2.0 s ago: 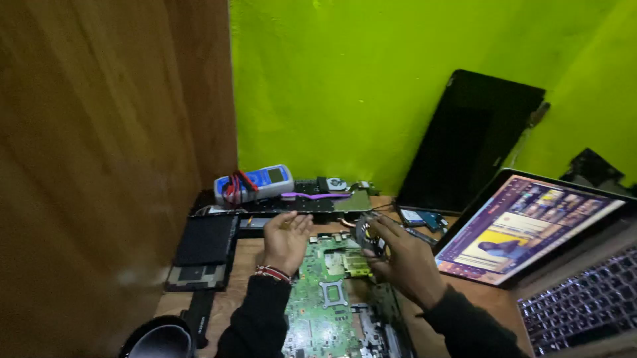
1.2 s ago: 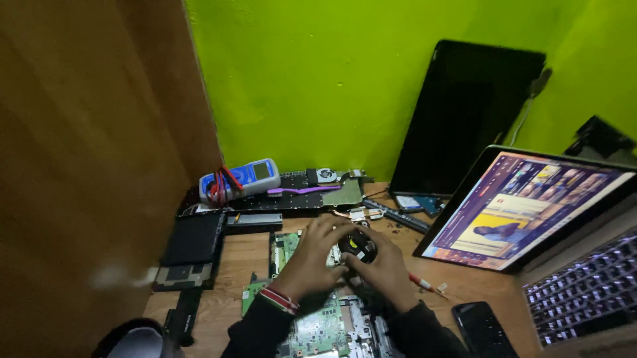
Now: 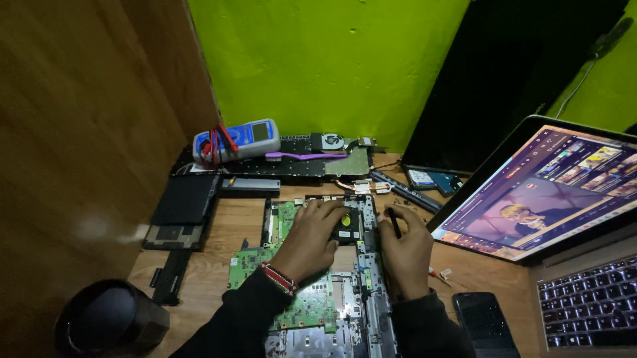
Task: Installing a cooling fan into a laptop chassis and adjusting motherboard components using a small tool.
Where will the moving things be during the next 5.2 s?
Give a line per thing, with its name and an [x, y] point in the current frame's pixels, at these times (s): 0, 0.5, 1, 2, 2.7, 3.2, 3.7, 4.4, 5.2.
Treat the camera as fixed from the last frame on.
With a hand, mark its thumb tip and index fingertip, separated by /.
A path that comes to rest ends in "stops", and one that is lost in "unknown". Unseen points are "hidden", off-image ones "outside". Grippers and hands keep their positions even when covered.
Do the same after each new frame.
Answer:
small thin black tool: [394, 223] [391, 223] [390, 223] [384, 225] [383, 225] [370, 221] hidden hidden hidden
left hand: [333, 243]/[349, 209] [338, 245]/[352, 214] [338, 242]/[352, 222] [341, 242]/[353, 213] [325, 219]/[331, 191] [312, 217]/[308, 200] stops
right hand: [383, 217]/[386, 208] [379, 218]/[384, 211] [378, 220]/[384, 213] [374, 225]/[379, 215] [375, 225]/[377, 214] [365, 240]/[344, 235] [368, 250]/[340, 227] [359, 242]/[340, 230] [371, 246]/[347, 234]

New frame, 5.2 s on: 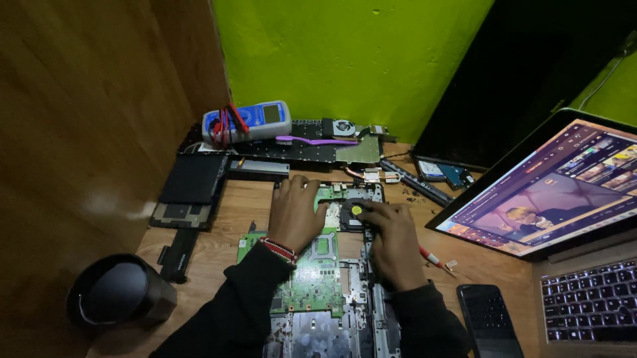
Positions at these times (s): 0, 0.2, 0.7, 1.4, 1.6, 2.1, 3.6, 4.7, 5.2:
small thin black tool: hidden hidden [396, 212] [397, 207] [397, 207] [397, 209] [412, 211] [393, 209] [389, 208]
left hand: [325, 207]/[317, 186] [325, 206]/[318, 186] [326, 200]/[319, 174] [297, 337]/[297, 242] [285, 337]/[296, 246] [293, 337]/[306, 242] [317, 320]/[319, 239] [322, 321]/[325, 237] [319, 318]/[325, 237]
right hand: [382, 235]/[358, 222] [383, 230]/[358, 221] [402, 225]/[386, 199] [397, 210]/[387, 197] [397, 210]/[387, 198] [398, 212]/[385, 205] [410, 202]/[396, 199] [379, 205]/[379, 201] [380, 205]/[379, 195]

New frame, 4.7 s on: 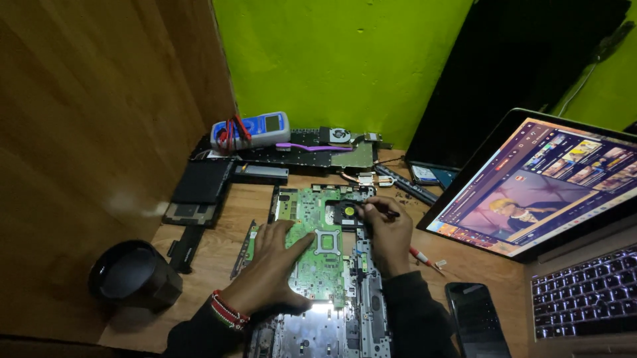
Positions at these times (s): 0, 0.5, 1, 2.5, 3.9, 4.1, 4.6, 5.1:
green laptop motherboard: [314, 247] [314, 247] [315, 247] [328, 243] stops
small thin black tool: [379, 209] [376, 208] [376, 206] [378, 209] [380, 208] [383, 208] [399, 207] [401, 209]
left hand: [311, 312]/[316, 235] [309, 310]/[316, 235] [308, 310]/[316, 236] [327, 305]/[320, 228] stops
right hand: [366, 205]/[366, 202] [366, 205]/[366, 196] [368, 203]/[368, 193] [368, 205]/[366, 200] [377, 202]/[373, 200] [380, 202]/[378, 201] [396, 202]/[393, 200] [401, 201]/[396, 199]

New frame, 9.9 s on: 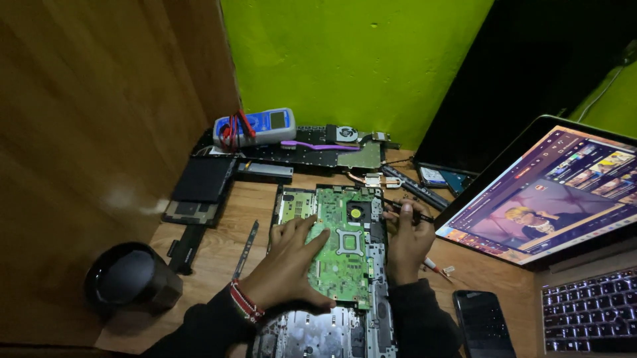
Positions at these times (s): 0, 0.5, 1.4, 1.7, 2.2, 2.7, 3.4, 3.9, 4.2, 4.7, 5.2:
left hand: [335, 311]/[329, 232] [331, 310]/[330, 233] [334, 312]/[331, 232] [334, 315]/[330, 235] [326, 321]/[325, 230] [326, 318]/[329, 233] [329, 311]/[336, 251] [327, 309]/[336, 251] [326, 309]/[334, 251] [329, 310]/[338, 253] [332, 298]/[341, 247]

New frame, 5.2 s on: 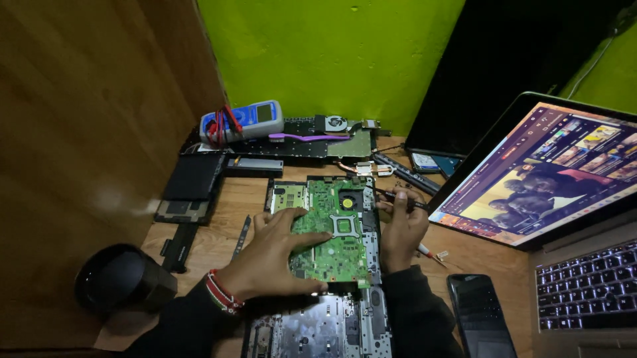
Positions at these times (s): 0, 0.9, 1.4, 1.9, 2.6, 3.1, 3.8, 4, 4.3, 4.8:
left hand: [324, 290]/[332, 238] [319, 294]/[324, 240] [320, 295]/[324, 241] [323, 296]/[330, 240] [320, 280]/[322, 229] [326, 282]/[326, 228] [323, 302]/[331, 241] [321, 304]/[330, 244] [321, 301]/[330, 241] [326, 254]/[323, 205]

